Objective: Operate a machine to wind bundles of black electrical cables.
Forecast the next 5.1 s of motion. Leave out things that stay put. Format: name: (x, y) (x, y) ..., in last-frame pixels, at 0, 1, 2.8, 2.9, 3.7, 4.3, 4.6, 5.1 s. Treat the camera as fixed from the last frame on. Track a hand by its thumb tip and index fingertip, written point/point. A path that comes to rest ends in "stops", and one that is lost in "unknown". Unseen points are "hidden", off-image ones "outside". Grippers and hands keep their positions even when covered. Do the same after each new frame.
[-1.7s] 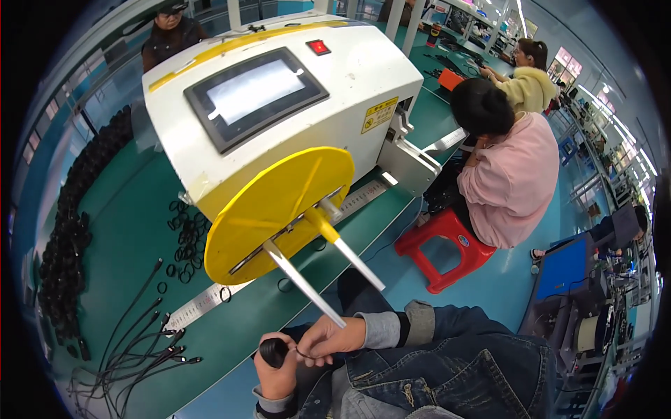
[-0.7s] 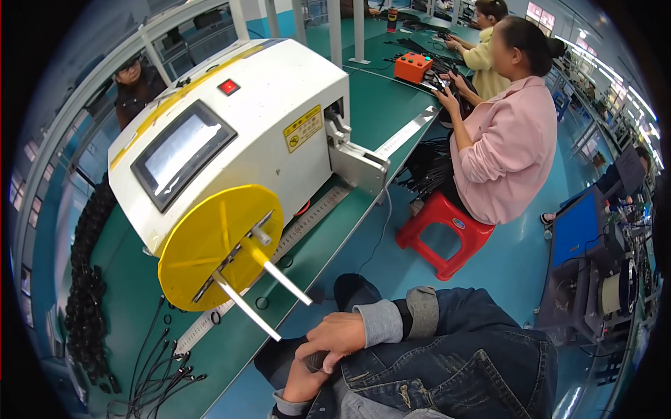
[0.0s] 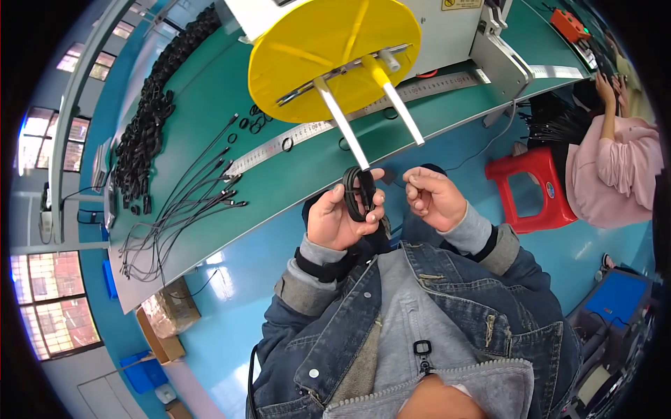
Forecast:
black cable: (359, 194) (326, 214) hidden hidden hidden hidden hidden hidden
black cable: hidden hidden (356, 100) (355, 98) (337, 91) (352, 110) (368, 108) (380, 110)
left hand: (335, 182)/(381, 175) (346, 219)/(334, 216) (332, 119)/(327, 109) (331, 117)/(326, 108) (307, 121)/(299, 108) (326, 151)/(319, 133) (358, 135)/(353, 111) (377, 131)/(356, 83)
right hand: (413, 175)/(407, 179) (312, 221)/(324, 208) (405, 103)/(409, 91) (401, 99)/(405, 87) (436, 163)/(437, 160) (430, 172)/(430, 170) (426, 164)/(426, 160) (384, 140)/(403, 116)

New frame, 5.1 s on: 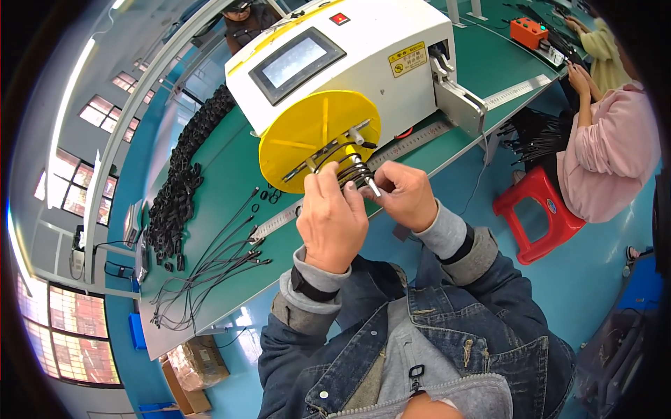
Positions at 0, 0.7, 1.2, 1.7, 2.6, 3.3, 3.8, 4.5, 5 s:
black cable: (354, 174) (357, 176) (361, 174) (391, 227) (386, 264) (388, 257) (379, 261) (355, 254) (333, 247)
black rubber band: (346, 206) (346, 206) (346, 206) (346, 206) (346, 206) (346, 206) (346, 206) (346, 206) (348, 240)
left hand: (353, 190)/(331, 159) (353, 193)/(340, 172) (361, 190)/(344, 188) (393, 244)/(379, 235) (397, 275)/(398, 268) (390, 273)/(401, 273) (385, 271)/(388, 278) (369, 262)/(370, 263) (352, 245)/(353, 238)
right hand: (364, 196)/(375, 175) (350, 197)/(355, 150) (361, 182)/(368, 165) (383, 229)/(391, 214) (392, 263)/(391, 251) (390, 258)/(382, 253) (386, 256)/(382, 249) (360, 230)/(359, 221) (352, 237)/(355, 245)

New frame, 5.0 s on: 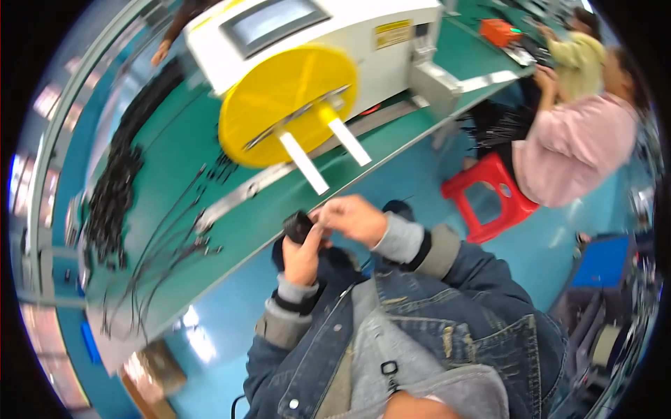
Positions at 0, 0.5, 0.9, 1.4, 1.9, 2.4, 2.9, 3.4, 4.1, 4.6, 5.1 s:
black cable: (299, 227) (312, 229) (342, 240) (360, 252) (345, 250) (351, 250) (350, 233) (349, 230) (349, 257) (357, 267) (353, 252)
black rubber band: (317, 219) (343, 255) (361, 234) hidden hidden hidden hidden hidden hidden hidden hidden
left hand: (320, 224)/(321, 217) (329, 228)/(329, 225) (354, 251)/(354, 248) (372, 266)/(373, 259) (362, 257)/(351, 223) (331, 220)/(368, 247) (342, 243)/(346, 238) (345, 243)/(343, 241) (354, 260)/(368, 262) (360, 265)/(374, 274) (368, 259)/(367, 263)
right hand: (321, 215)/(323, 225) (349, 252)/(349, 259) (367, 246)/(359, 222) (375, 272)/(354, 239) (357, 271)/(349, 245) (350, 232)/(351, 226) (357, 226)/(358, 217) (357, 227)/(358, 211) (354, 245)/(345, 232) (362, 261)/(331, 243) (341, 242)/(356, 237)

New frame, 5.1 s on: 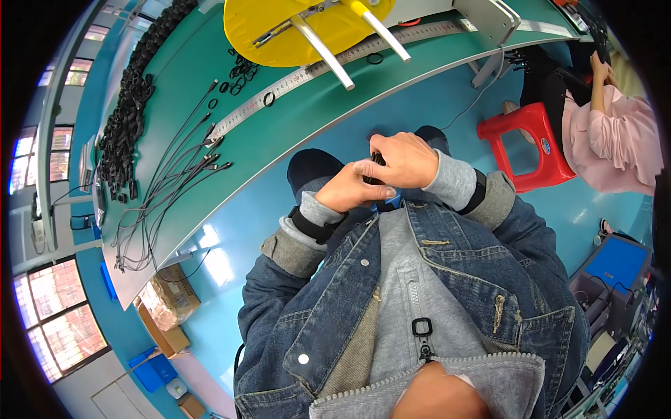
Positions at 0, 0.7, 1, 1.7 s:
left hand: (391, 180)/(389, 185) (354, 137)/(377, 169) (371, 143)/(383, 163) (386, 194)/(380, 196)
right hand: (362, 158)/(380, 154) (378, 164)/(379, 152) (382, 154)/(385, 144) (373, 171)/(382, 160)

